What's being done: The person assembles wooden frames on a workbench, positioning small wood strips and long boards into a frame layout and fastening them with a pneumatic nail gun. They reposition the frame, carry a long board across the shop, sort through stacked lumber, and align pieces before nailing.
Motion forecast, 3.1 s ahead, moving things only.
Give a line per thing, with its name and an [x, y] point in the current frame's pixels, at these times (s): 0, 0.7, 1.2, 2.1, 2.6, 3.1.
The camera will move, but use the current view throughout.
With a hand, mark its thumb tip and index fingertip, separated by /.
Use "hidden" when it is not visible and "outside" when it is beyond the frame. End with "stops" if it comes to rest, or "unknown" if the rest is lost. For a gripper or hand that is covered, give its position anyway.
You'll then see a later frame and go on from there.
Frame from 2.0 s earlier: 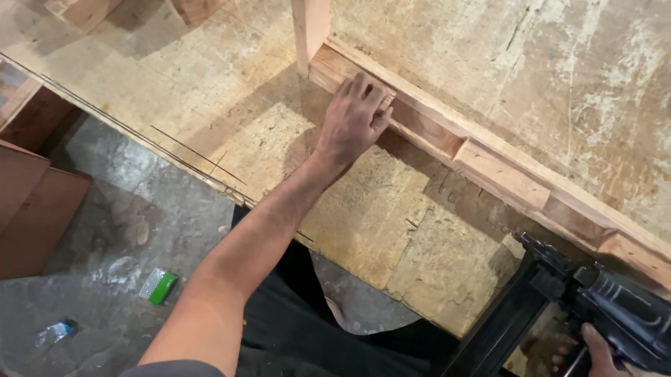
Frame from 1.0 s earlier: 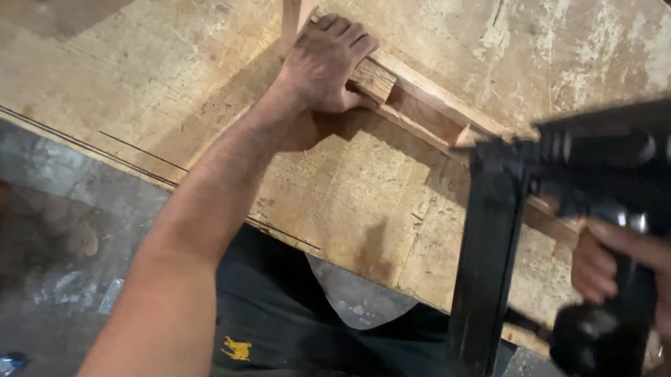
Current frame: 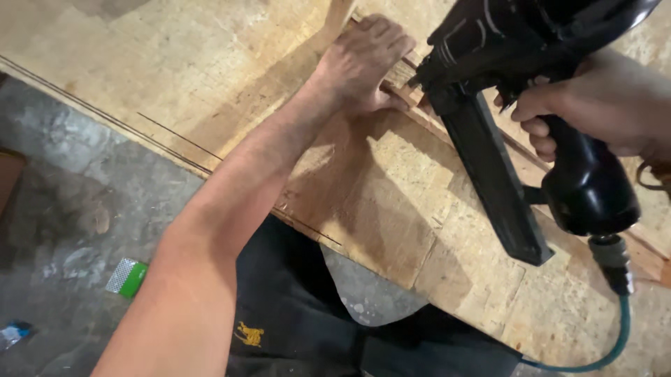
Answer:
black pneumatic nail gun: [524, 79] [483, 26] [497, 41] [618, 333] [663, 364] [670, 318]
rectangular wooden frame: [524, 168] [486, 121] [506, 151] [516, 169] [532, 177] [532, 177]
left hand: [404, 109]/[411, 43] [352, 57]/outside [327, 57]/outside [329, 61]/[338, 29] [400, 155]/[409, 149] [490, 239]/[504, 229]
right hand: [515, 114]/[524, 123] [481, 59]/[494, 45] [490, 79]/[504, 81] [592, 363]/[586, 372] [653, 372]/[645, 372] outside

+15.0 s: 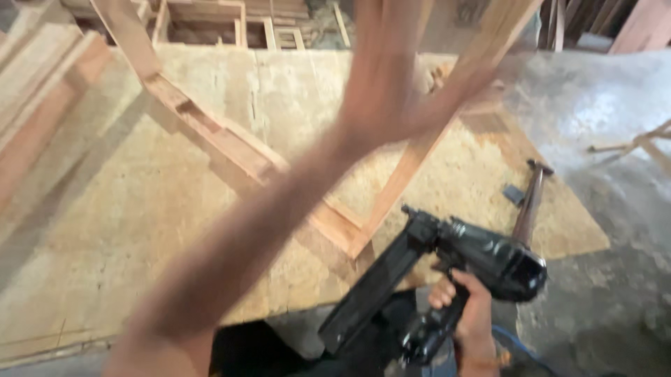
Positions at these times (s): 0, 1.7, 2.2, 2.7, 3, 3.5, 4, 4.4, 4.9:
black pneumatic nail gun: [456, 257] hidden outside outside outside outside outside outside outside
rectangular wooden frame: [246, 155] [276, 129] [253, 171] [308, 249] [318, 205] [426, 131] [484, 182] [499, 189] [489, 179]
left hand: [512, 101]/outside outside outside outside [219, 211]/[115, 171] [453, 174]/[417, 152] [519, 232]/[453, 207] [536, 241]/[475, 215] [535, 217]/[474, 196]

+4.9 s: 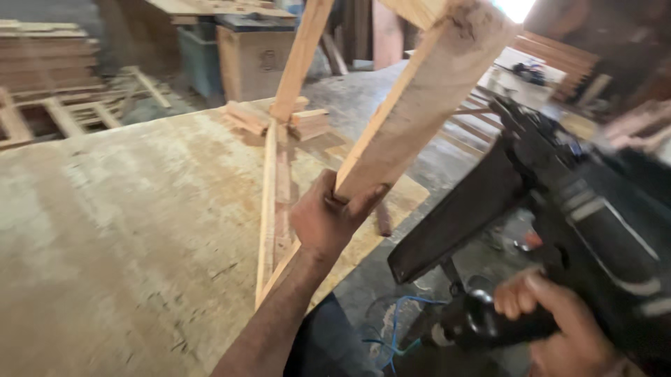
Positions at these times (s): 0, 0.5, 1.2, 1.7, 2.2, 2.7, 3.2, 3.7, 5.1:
black pneumatic nail gun: [556, 209] [478, 205] [419, 227] [308, 310] [284, 293] [285, 288] [283, 286] [279, 283] [290, 123]
rectangular wooden frame: [346, 178] [271, 244] [160, 214] [195, 217] [217, 219] [213, 203] [211, 208] [213, 205] [227, 164]
left hand: [383, 190]/[342, 194] outside [165, 147]/[87, 137] unknown
right hand: [520, 328]/[525, 287] [483, 266]/[467, 246] [432, 312]/[411, 287] [321, 327]/[323, 341] [297, 322]/[278, 319] [293, 324]/[275, 319] [288, 323]/[271, 317] [278, 322]/[263, 316] [295, 159]/[279, 159]

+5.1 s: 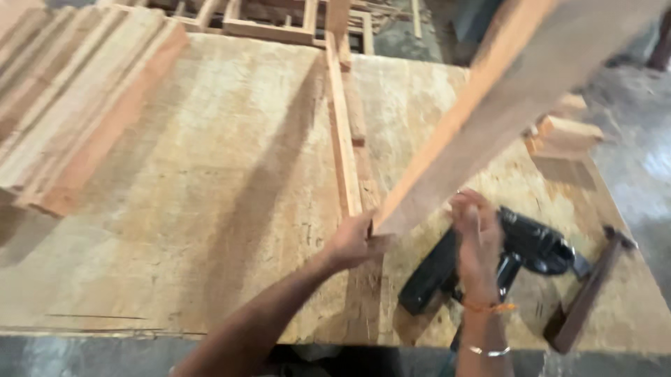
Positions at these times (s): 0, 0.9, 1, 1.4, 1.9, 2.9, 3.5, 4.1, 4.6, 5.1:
rectangular wooden frame: [419, 178] [188, 174] [143, 193] [44, 173] outside hidden hidden hidden outside outside
left hand: [390, 242]/[384, 223] outside outside outside unknown
right hand: [490, 220]/[474, 203] [270, 277]/[255, 233] [318, 172]/[326, 151] [370, 69]/[379, 58] outside unknown

